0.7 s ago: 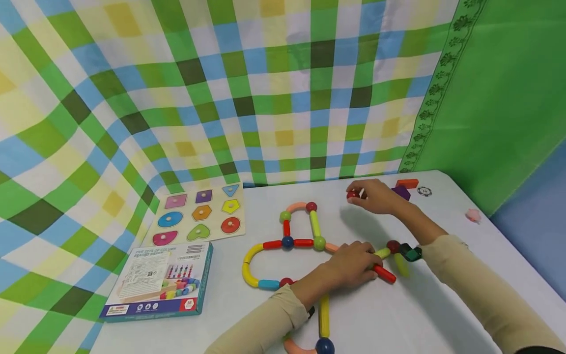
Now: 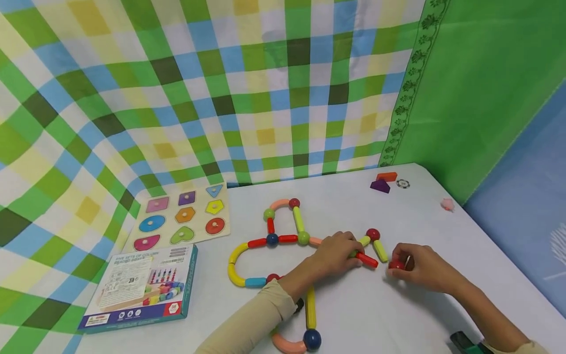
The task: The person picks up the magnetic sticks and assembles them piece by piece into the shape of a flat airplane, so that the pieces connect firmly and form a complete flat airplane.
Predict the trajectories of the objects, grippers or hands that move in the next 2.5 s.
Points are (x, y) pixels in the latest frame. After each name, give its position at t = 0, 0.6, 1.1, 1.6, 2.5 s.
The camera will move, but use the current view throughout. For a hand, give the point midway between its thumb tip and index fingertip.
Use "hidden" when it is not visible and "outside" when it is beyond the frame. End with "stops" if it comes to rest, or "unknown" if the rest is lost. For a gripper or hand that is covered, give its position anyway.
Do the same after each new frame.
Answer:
right hand: (394, 268) (390, 254) (384, 253) (382, 253) unknown

